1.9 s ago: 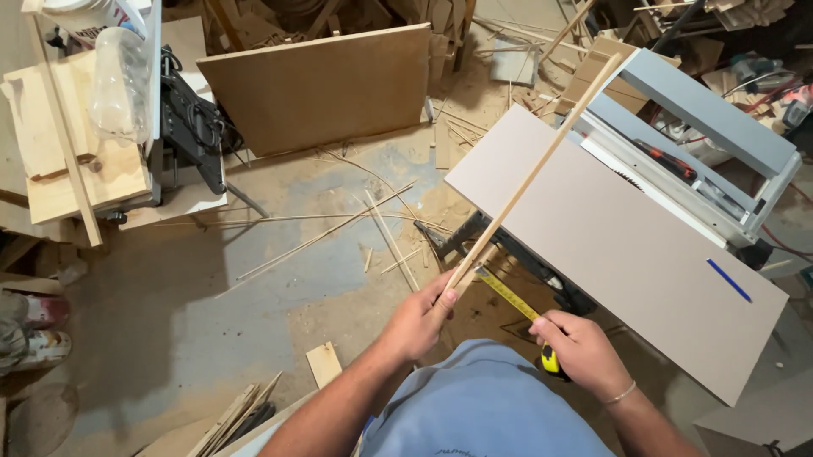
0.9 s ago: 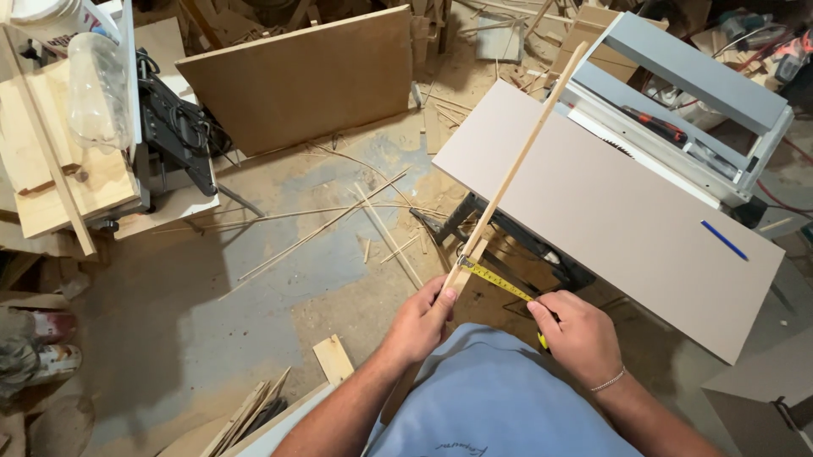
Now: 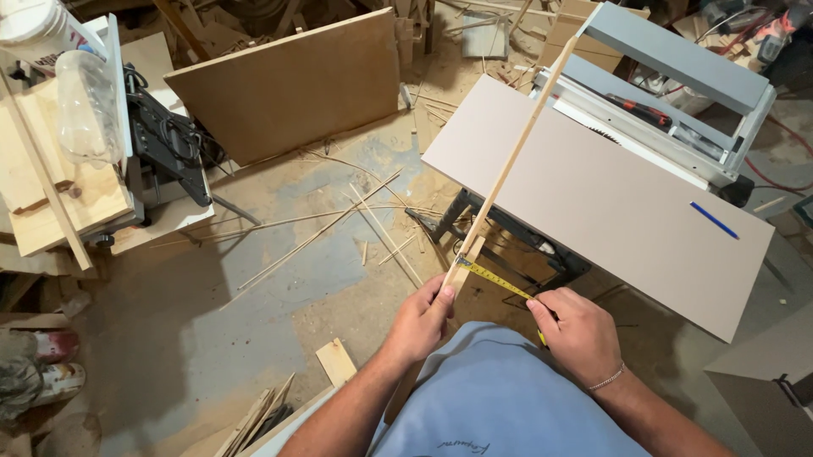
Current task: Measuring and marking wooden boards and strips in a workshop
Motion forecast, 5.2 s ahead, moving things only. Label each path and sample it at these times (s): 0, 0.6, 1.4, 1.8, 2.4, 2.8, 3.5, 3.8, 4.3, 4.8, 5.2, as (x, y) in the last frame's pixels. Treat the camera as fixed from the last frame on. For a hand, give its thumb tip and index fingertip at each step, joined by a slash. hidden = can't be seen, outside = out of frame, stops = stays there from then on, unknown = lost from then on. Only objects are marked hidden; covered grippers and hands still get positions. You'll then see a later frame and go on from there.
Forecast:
long thin wooden strip: (494, 194) (492, 193) (492, 185) (485, 174) (472, 156) (513, 161) (590, 152) (602, 173) (642, 189) (671, 164) (667, 160)
short wooden strip: (448, 289) (446, 289) (446, 285) (434, 283) (437, 262) (486, 242) (540, 201) (523, 182) (579, 168) (603, 133) (622, 120)
yellow and black tape measure: (545, 336) (544, 337) (538, 338) (526, 345) (555, 338) (616, 267) (615, 237) (628, 235) stops
left hand: (450, 286)/(459, 276) (449, 286)/(459, 275) (446, 282)/(460, 282) (452, 295)/(446, 272) (449, 273)/(450, 267) (501, 258)/(484, 240) (544, 215)/(537, 203) (553, 186)/(558, 178) (607, 181)/(611, 169) (631, 149)/(633, 144) (630, 135)/(652, 119)
right hand: (534, 303)/(537, 312) (534, 303)/(537, 312) (523, 303)/(521, 316) (511, 321)/(507, 324) (554, 332)/(550, 319) (620, 241)/(626, 251) (616, 226)/(618, 223) (635, 221)/(640, 212) (685, 208)/(684, 198) (705, 186)/(707, 178) (702, 181)/(698, 177)

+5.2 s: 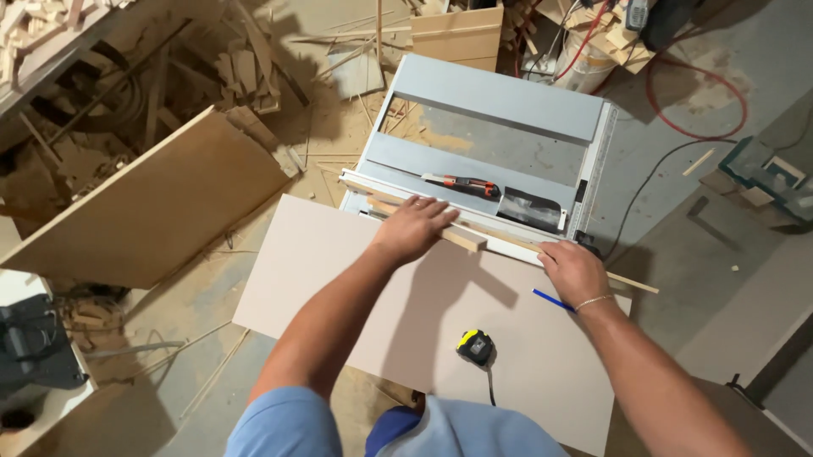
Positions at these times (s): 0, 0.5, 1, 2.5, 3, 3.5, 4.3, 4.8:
long thin wooden strip: (502, 236) (480, 243) (477, 244) (372, 210) (366, 210) (361, 209) (343, 203) (345, 206)
short wooden strip: (426, 221) (399, 204) (431, 221) (430, 219) (425, 222) (430, 225) stops
left hand: (440, 234)/(457, 212) (409, 213)/(420, 200) (447, 225)/(453, 226) (449, 226)/(451, 226) (446, 229)/(443, 226) (421, 231)/(420, 217) (397, 209)/(391, 208) (394, 208)/(391, 210)
right hand: (540, 257)/(539, 248) (515, 257)/(513, 252) (509, 263)/(509, 258) (488, 263)/(486, 247) (550, 262)/(554, 255) (574, 267)/(580, 270) (552, 266)/(554, 265) (557, 268)/(561, 266)

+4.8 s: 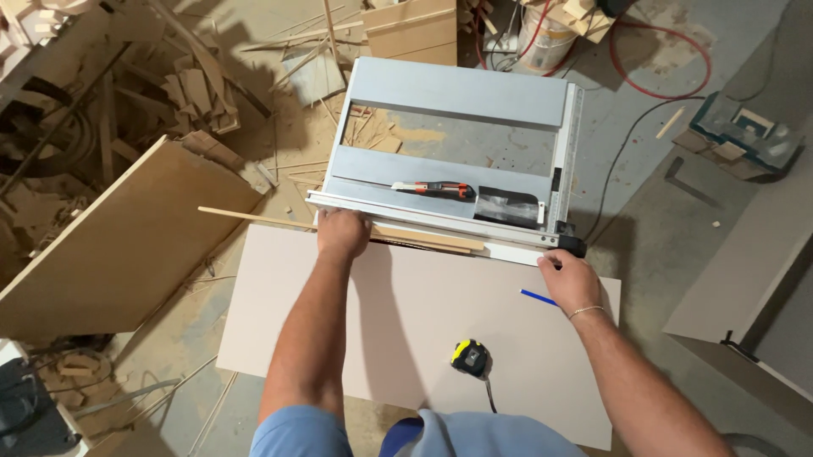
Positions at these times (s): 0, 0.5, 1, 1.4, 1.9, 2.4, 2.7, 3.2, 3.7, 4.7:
long thin wooden strip: (315, 227) (334, 232) (338, 236) (338, 235) (339, 231) (339, 230) (339, 231) (342, 229) stops
short wooden strip: (409, 236) (423, 237) (418, 236) (420, 238) (423, 233) (424, 236) (424, 236) (429, 243) (422, 240) (406, 233)
flat white strip: (489, 251) (502, 248) (509, 242) (639, 209) (516, 171) (489, 174) (480, 177) stops
left hand: (366, 222)/(364, 223) (402, 245)/(389, 236) (404, 242)/(400, 236) (403, 242)/(403, 241) (409, 236)/(408, 236) (418, 239)/(407, 230) (421, 243)/(412, 232) (434, 245)/(430, 239) (365, 235)/(363, 225) (346, 228)/(349, 217)
right hand: (540, 261)/(544, 258) (564, 249)/(564, 245) (614, 237)/(606, 236) (786, 221)/(778, 234) (632, 170)/(621, 171) (587, 176)/(583, 174) (568, 186)/(570, 179) (488, 238)/(487, 238) (487, 258)/(490, 250) (469, 249)/(462, 245)

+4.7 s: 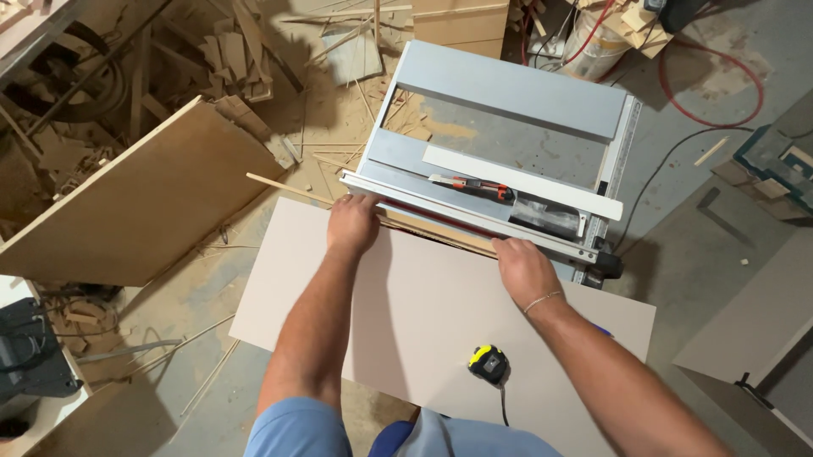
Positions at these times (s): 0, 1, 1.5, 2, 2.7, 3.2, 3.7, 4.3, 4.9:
left hand: (375, 216)/(380, 205) (445, 233)/(438, 231) (444, 231)/(435, 233) (446, 230)/(437, 232) (448, 231)/(440, 227) (439, 208)/(429, 202) (444, 214)/(429, 214) (441, 236)/(430, 213) (373, 227)/(369, 217)
right hand: (501, 255)/(495, 250) (615, 236)/(606, 260) (611, 231)/(598, 264) (600, 217)/(593, 249) (583, 264)/(591, 248) (574, 270)/(574, 251) (575, 277)/(573, 257) (584, 275)/(589, 256) (517, 290)/(524, 274)

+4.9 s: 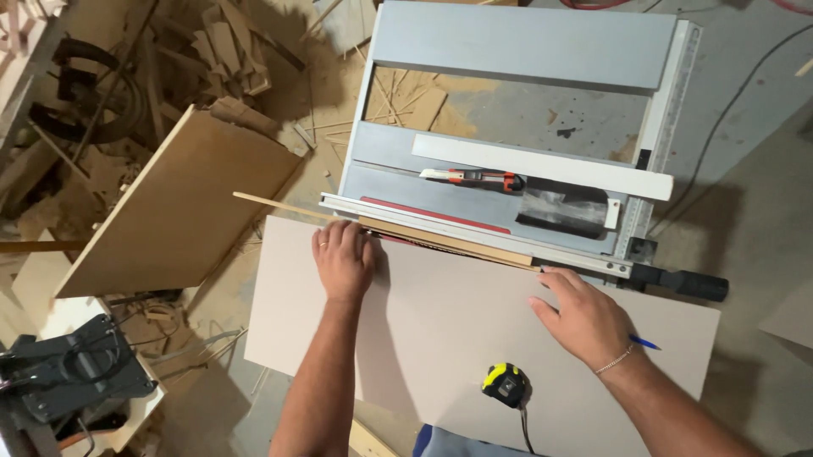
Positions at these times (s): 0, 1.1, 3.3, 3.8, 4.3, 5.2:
long thin wooden strip: (385, 234) (368, 230) outside outside outside outside
left hand: (368, 238)/(361, 228) (316, 221)/(317, 215) outside outside outside unknown

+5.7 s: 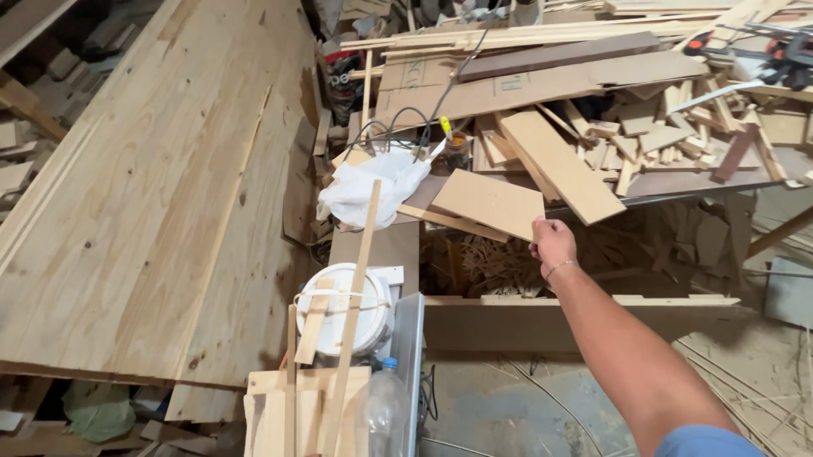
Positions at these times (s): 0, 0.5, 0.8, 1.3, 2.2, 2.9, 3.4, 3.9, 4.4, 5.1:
small rectangular MDF board: (489, 204) (593, 324) outside outside outside outside outside outside outside outside
right hand: (539, 220)/(536, 227) (691, 361)/(682, 364) outside outside outside outside outside outside outside outside

